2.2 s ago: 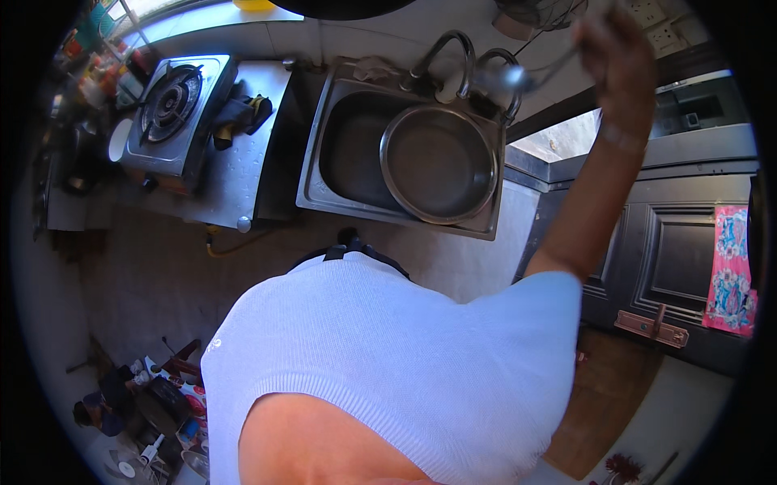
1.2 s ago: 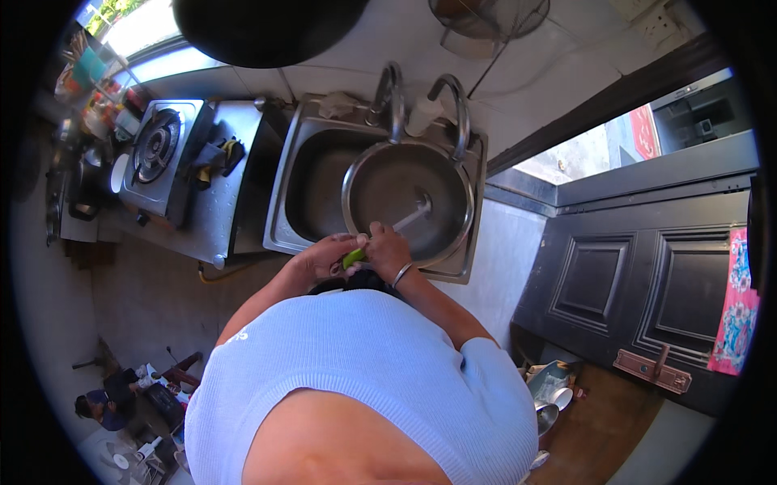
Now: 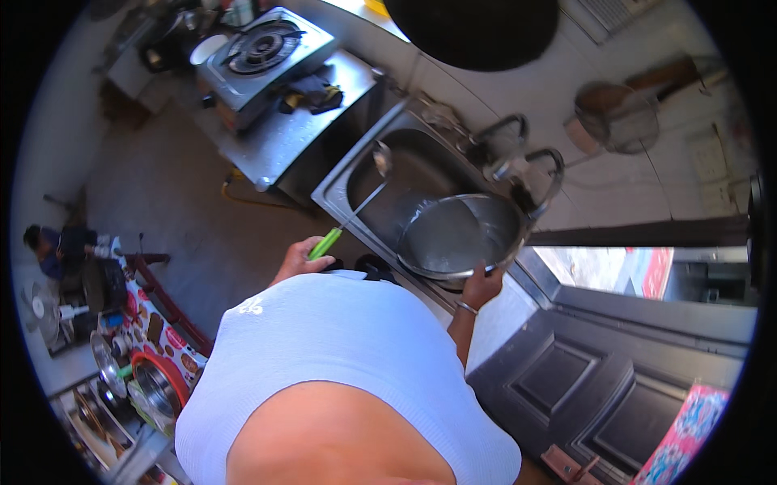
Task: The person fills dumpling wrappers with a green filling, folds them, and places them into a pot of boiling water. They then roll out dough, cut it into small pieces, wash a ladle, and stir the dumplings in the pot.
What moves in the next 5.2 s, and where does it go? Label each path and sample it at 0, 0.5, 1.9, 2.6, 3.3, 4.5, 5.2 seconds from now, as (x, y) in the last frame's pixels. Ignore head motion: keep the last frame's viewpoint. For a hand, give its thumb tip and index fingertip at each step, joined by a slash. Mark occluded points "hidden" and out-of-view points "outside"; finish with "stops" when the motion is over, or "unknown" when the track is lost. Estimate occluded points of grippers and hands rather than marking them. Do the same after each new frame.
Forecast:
steel ladle with green handle: (359, 209) (356, 205) (276, 193) (373, 197) (376, 227) (368, 228) (363, 226)
large stainless steel basin: (460, 238) (506, 251) (359, 160) (439, 222) stops
left hand: (332, 260)/(329, 243) (327, 253)/(326, 235) (273, 253)/(261, 233) (334, 249)/(333, 231) (335, 254)/(340, 237) (330, 265)/(326, 250) (320, 268)/(316, 253)
right hand: (482, 260)/(486, 266) (515, 284)/(516, 294) (404, 199)/(413, 193) (461, 267)/(464, 266) (509, 174)/(508, 179) (447, 200)/(441, 198) (405, 215)/(398, 218)

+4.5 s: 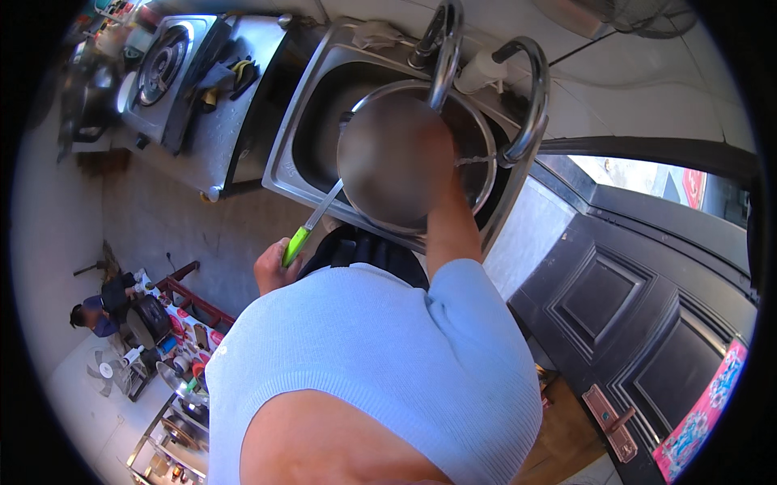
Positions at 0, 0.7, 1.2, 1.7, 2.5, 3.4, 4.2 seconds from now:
steel ladle with green handle: (328, 200) (324, 198) (325, 198) (319, 205) (312, 206) (315, 202) (362, 101)
left hand: (299, 254)/(289, 242) (292, 260)/(282, 247) (294, 261)/(284, 247) (290, 265)/(282, 253) (292, 270)/(282, 258) (289, 263)/(280, 255) (352, 167)/(342, 166)
right hand: (428, 123)/(421, 124) (380, 159)/(375, 162) (386, 177)/(385, 184) (365, 167)/(368, 169) (348, 159)/(350, 160) (421, 113)/(424, 110) (410, 117)/(413, 117)

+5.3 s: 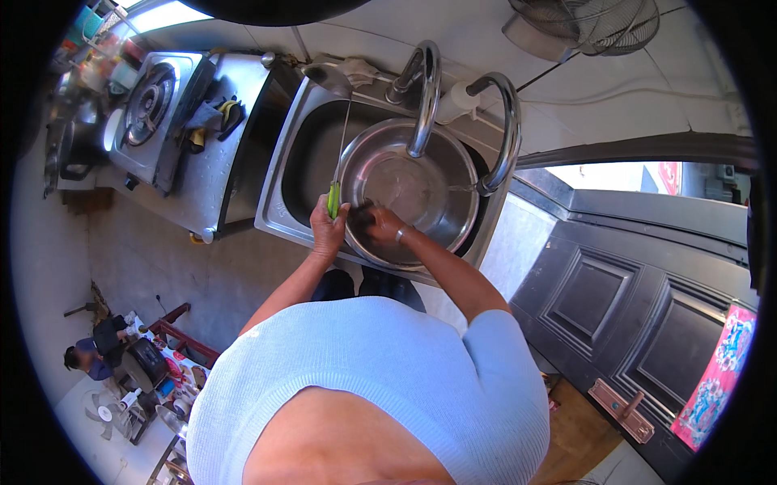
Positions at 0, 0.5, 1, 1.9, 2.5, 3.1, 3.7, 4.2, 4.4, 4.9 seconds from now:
steel ladle with green handle: (342, 143) (330, 157) (373, 142) (327, 142) (323, 144) (300, 134) (267, 130) (110, 246) (122, 223) (197, 196)
large stainless steel basin: (408, 193) (395, 194) (406, 203) (420, 197) (412, 196) (412, 204) (314, 178) (239, 178) (235, 158) (229, 156)
steel wool scrubber: (361, 217) (374, 215) (388, 212) (442, 209) (359, 220) (403, 220) (366, 196) (327, 171) (306, 164) (254, 176)
left hand: (346, 205)/(336, 204) (349, 206)/(344, 205) (365, 203)/(354, 198) (347, 206)/(340, 204) (343, 208)/(335, 208) (356, 204)/(345, 208) (341, 241)/(332, 236) (175, 247)/(175, 251) (181, 236)/(179, 237) (228, 258)/(224, 262)
right hand: (370, 227)/(367, 221) (451, 158)/(446, 161) (386, 219)/(386, 210) (445, 221)/(451, 211) (373, 228)/(367, 215) (409, 219)/(414, 220) (335, 207)/(325, 209) (325, 176)/(328, 180) (303, 168)/(312, 170) (397, 168)/(391, 170)

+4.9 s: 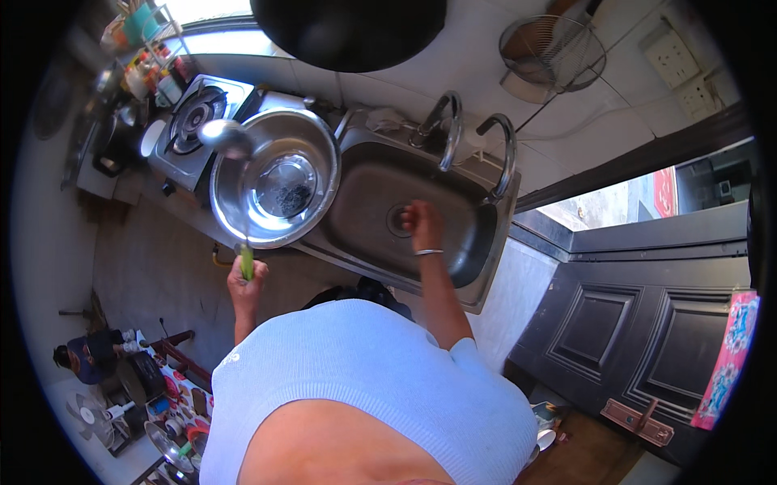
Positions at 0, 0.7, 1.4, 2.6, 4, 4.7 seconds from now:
steel ladle with green handle: (243, 204) (412, 237) (433, 227) (320, 249) (84, 189) (87, 135)
left hand: (263, 264)/(258, 267) (374, 261)/(364, 249) (406, 257)/(391, 263) (295, 301)/(281, 302) (93, 228)/(88, 224) (66, 125)/(66, 120)
right hand: (417, 200)/(412, 202) (474, 203)/(455, 203) (453, 211)/(445, 211) (486, 150)/(487, 150) (81, 230)/(80, 223) (84, 167)/(85, 168)

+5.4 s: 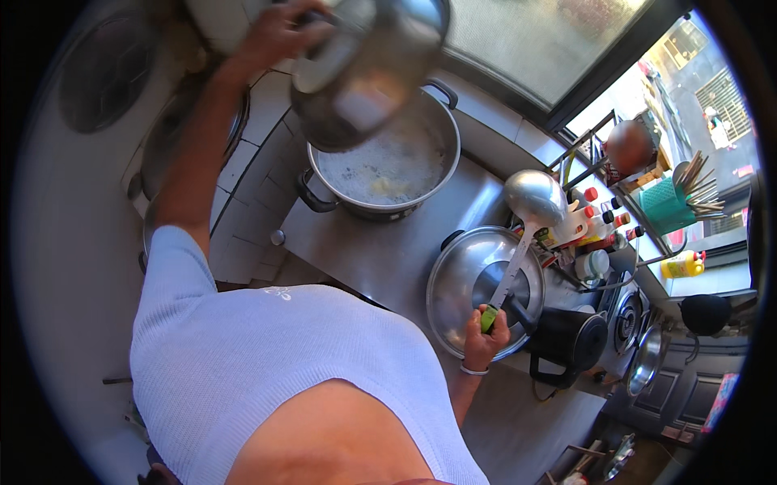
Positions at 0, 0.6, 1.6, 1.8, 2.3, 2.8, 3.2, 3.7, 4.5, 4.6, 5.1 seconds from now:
steel ladle with green handle: (515, 261) (472, 231) (422, 197) (419, 182) (413, 156) (406, 191) (394, 204) (385, 176) (412, 179) (413, 190) (413, 217)
domed steel pot lid with black knob: (368, 67) (205, 134) (225, 138) (227, 136) (225, 138) (232, 136) stops
left hand: (317, 30)/(320, 14) (201, 158)/(189, 145) (206, 148)/(207, 146) (208, 146)/(209, 145) (204, 148)/(206, 148) (211, 145)/(211, 144) (211, 141)/(214, 141) (209, 141)/(211, 142) (208, 139)/(210, 140) stops
right hand: (475, 312)/(482, 310) (482, 308)/(495, 275) (437, 262)/(439, 230) (430, 241)/(436, 213) (421, 208)/(426, 180) (428, 264)/(430, 223) (412, 264)/(414, 232) (394, 235)/(400, 206) (396, 254)/(412, 227) (396, 265)/(411, 240) (404, 289)/(419, 262)

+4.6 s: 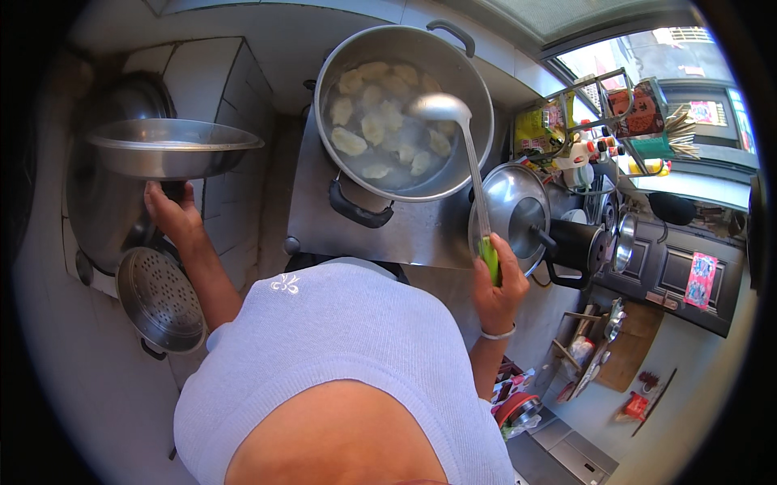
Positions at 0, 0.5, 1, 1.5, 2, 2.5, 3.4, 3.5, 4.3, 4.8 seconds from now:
steel ladle with green handle: (475, 176) (481, 205) (464, 204) (438, 207) (490, 153) (531, 188) (543, 205) (548, 201) (546, 186) (548, 214)
domed steel pot lid with black knob: (174, 149) (179, 146) (166, 158) (169, 166) (156, 205) (256, 83) (422, 111) stops
left hand: (151, 179)/(150, 175) (155, 176)/(154, 170) (144, 187)/(144, 181) (147, 207)/(146, 198) (150, 254)/(142, 243) (206, 137)/(174, 114) (438, 102)/(460, 65) (472, 140)/(496, 96) (517, 256)/(511, 233) (423, 270)/(414, 267)
right hand: (480, 259)/(495, 236) (497, 281)/(508, 256) (487, 284)/(498, 259) (479, 268)/(483, 241) (506, 227)/(516, 205) (518, 259)/(522, 227) (521, 265)/(532, 237) (525, 265)/(536, 232) (529, 251)/(534, 218) (527, 270)/(533, 240)

